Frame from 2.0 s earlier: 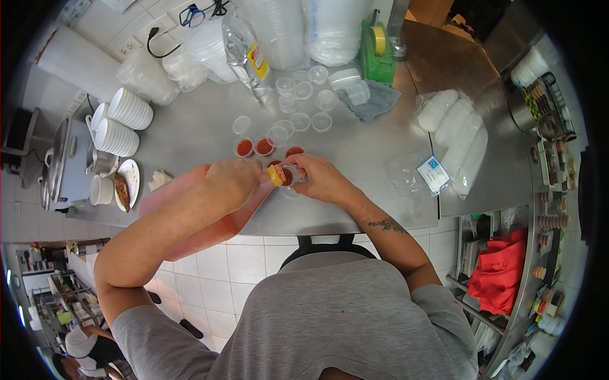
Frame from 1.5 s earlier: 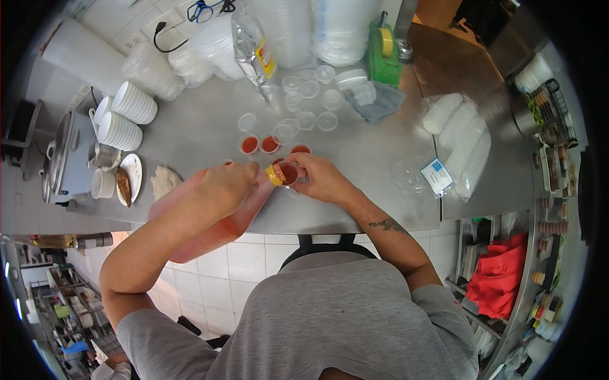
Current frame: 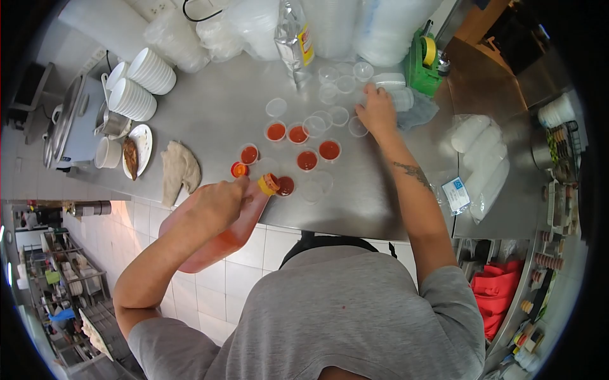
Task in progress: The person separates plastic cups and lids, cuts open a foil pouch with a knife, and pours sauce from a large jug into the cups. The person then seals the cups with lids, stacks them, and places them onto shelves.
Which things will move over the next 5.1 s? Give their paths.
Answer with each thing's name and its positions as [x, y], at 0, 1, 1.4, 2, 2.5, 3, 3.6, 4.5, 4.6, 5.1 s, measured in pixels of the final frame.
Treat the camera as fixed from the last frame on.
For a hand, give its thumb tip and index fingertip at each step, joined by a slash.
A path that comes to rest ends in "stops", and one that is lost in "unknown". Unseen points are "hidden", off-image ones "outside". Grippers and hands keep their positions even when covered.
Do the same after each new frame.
large plastic jug of red sauce: [215, 226] [215, 226] [197, 223] [197, 219] [195, 218] [200, 218] [218, 222] [229, 230] stops
clear sauce cup with hinged lid: [366, 97] [301, 170] [287, 183] [288, 183] [285, 180] [282, 176] [282, 170] [369, 159] stops
left hand: [243, 202]/[236, 189] [241, 193]/[234, 183] [266, 194]/[246, 194] [260, 198]/[244, 194] [259, 193]/[243, 190] [243, 190]/[235, 177] [240, 187]/[228, 179] [245, 196]/[235, 184] stops
right hand: [357, 106]/[363, 89] [297, 184]/[302, 155] [283, 194]/[285, 165] [282, 194]/[286, 163] [280, 192]/[284, 161] [275, 190]/[281, 158] [275, 185]/[282, 153] [358, 171]/[374, 147] [367, 166]/[383, 143] [318, 78]/[339, 68]

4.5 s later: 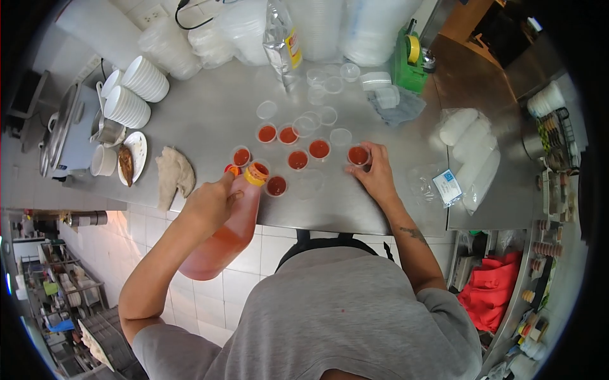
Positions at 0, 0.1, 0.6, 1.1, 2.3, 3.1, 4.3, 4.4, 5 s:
large plastic jug of red sauce: [223, 229] [222, 230] [224, 231] [225, 232] [190, 210] [187, 207] [203, 208] [207, 203] [203, 203]
clear sauce cup with hinged lid: [317, 78] [317, 78] [315, 76] [324, 84] [284, 171] [276, 171] [275, 162] [274, 157] [267, 150]
left hand: [238, 195]/[228, 184] [237, 194]/[227, 184] [237, 194]/[229, 182] [240, 194]/[230, 184] [247, 184]/[233, 182] [247, 181]/[231, 175] [229, 174]/[226, 162] [230, 168]/[225, 156] [224, 167]/[213, 158]
right hand: [348, 168]/[363, 144] [357, 163]/[372, 140] [306, 80]/[327, 70] [314, 93]/[320, 65] [285, 187]/[281, 158] [279, 187]/[274, 159] [276, 180]/[275, 150] [273, 176]/[275, 144] [267, 170]/[270, 139]

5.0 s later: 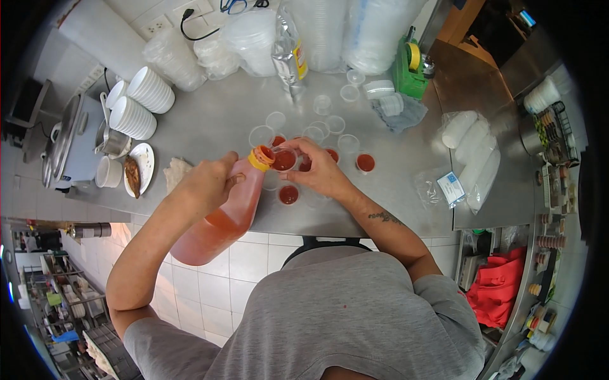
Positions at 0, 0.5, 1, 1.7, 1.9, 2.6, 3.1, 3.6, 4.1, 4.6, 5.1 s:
large plastic jug of red sauce: [218, 213] [208, 190] [189, 117] [193, 98] stops
clear sauce cup with hinged lid: [284, 160] [273, 151] [295, 138] [349, 143] [360, 148] [368, 180] [372, 203] stops
beige cloth rag: [177, 174] [177, 174] [177, 174] [177, 174] [177, 174] [177, 174] [182, 179] [183, 186] stops
left hand: [240, 177]/[229, 168] [214, 154]/[207, 140] [164, 84]/[165, 84] [184, 116]/[174, 97] [310, 160]/[321, 137] [272, 186]/[270, 170] [186, 186]/[185, 181] [349, 226]/[334, 195] [371, 220]/[353, 179] [371, 219]/[350, 179] [368, 204]/[353, 196]
right hand: [281, 179]/[283, 149] [272, 170]/[274, 139] [293, 156]/[297, 129] [342, 160]/[348, 135] [348, 164]/[357, 139] [359, 190]/[369, 167] [365, 221]/[377, 196] [407, 171]/[385, 174] [384, 190]/[379, 189] [376, 194]/[377, 192] [374, 200]/[377, 198]

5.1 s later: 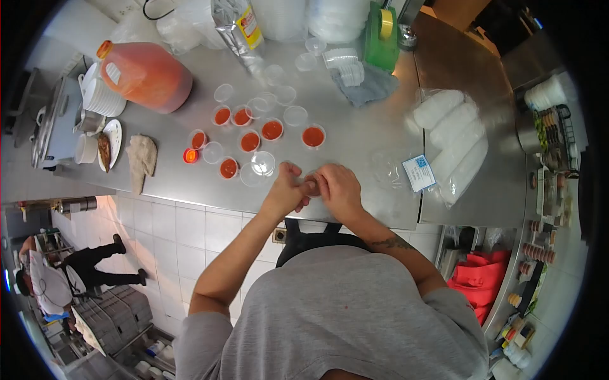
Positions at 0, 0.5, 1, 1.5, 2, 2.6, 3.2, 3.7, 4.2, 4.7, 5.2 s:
clear sauce cup with hinged lid: [272, 130] [272, 130] [272, 130] [272, 130] [272, 130] [272, 131] [301, 161] [313, 173] [314, 173] [312, 154] [305, 143]
clear sauce cup with hinged lid: [313, 137] [313, 137] [305, 176] [313, 178] [313, 176] [348, 116] [352, 105] [352, 105] [352, 105] [352, 105] [316, 123]
clear sauce cup with hinged lid: [313, 184] [344, 147] [349, 111] stops
left hand: [312, 183]/[298, 173] [322, 157]/[299, 128] [306, 189]/[300, 145] [312, 193]/[294, 144] [314, 177]/[304, 153] [278, 134]/[259, 111] [300, 174]/[301, 134] [308, 188]/[307, 144] [315, 176]/[299, 157] [310, 154]/[301, 141] [276, 167]/[275, 167]
right hand: [318, 179]/[322, 177] [352, 141]/[355, 141] [355, 141]/[342, 141] [317, 167]/[317, 164] [319, 169]/[316, 166] [359, 110]/[359, 111] [372, 113]/[370, 112] [320, 159]/[317, 155] [321, 166]/[318, 160] [345, 133]/[366, 111] [308, 138]/[318, 101]

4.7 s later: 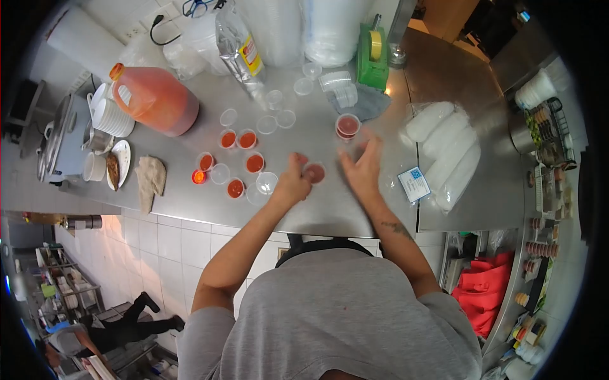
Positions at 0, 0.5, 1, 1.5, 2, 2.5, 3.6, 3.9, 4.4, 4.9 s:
clear sauce cup with hinged lid: [313, 173] [306, 162] [306, 162] [306, 162] [314, 158] [334, 135] stops
clear sauce cup with hinged lid: [347, 125] [315, 144] [306, 157] [306, 157] [315, 152] [335, 130] stops
clear sauce cup with hinged lid: [345, 133] [345, 133] [346, 127] [309, 154] [316, 147] [337, 124] stops
clear sauce cup with hinged lid: [235, 189] [235, 189] [235, 189] [235, 189] [236, 188] [264, 209] [303, 201] [302, 201] [306, 194] [293, 153]
left hand: [311, 173]/[302, 161] [280, 186]/[279, 185] [239, 212]/[233, 212] [224, 214]/[222, 206] [241, 201]/[232, 176] [277, 216]/[256, 201] [305, 202]/[292, 194] [306, 203]/[297, 196] [309, 193]/[303, 186] [240, 177]/[253, 154]
right hand: [342, 151]/[361, 130] [308, 158]/[315, 123] [336, 139]/[352, 112] [306, 163]/[308, 129] [311, 162]/[315, 131] [337, 137]/[354, 116] [311, 194]/[308, 187] [310, 194]/[309, 189] [313, 185]/[311, 183] [328, 148]/[324, 146]

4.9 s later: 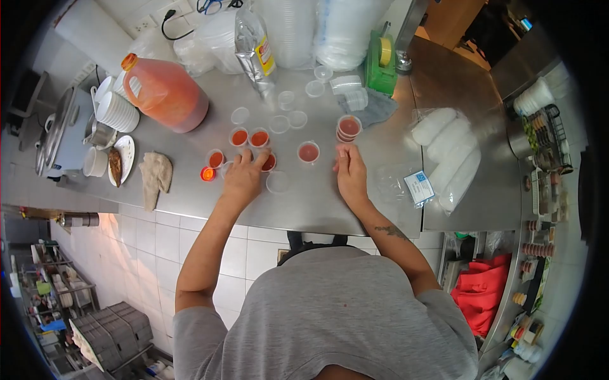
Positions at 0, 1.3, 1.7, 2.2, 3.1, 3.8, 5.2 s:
clear sauce cup with hinged lid: [267, 161] [301, 199] [309, 165] [306, 149] stops
clear sauce cup with hinged lid: [259, 139] [259, 139] [260, 138] [267, 170] [304, 197] [301, 196] [305, 144]
clear sauce cup with hinged lid: [239, 138] [239, 138] [239, 138] [239, 138] [239, 138] [239, 138] [300, 200]
left hand: [252, 175]/[265, 153] [306, 196]/[294, 190] [273, 156]/[264, 127] [270, 179]/[264, 142] [309, 211]/[295, 169] [304, 194]/[295, 191] [306, 215]/[298, 189]
right hand: [340, 149]/[336, 146] [308, 193]/[309, 190] [318, 158]/[318, 157] [315, 139]/[317, 138] [309, 187]/[307, 183] [307, 192]/[305, 186] [323, 171]/[315, 172]

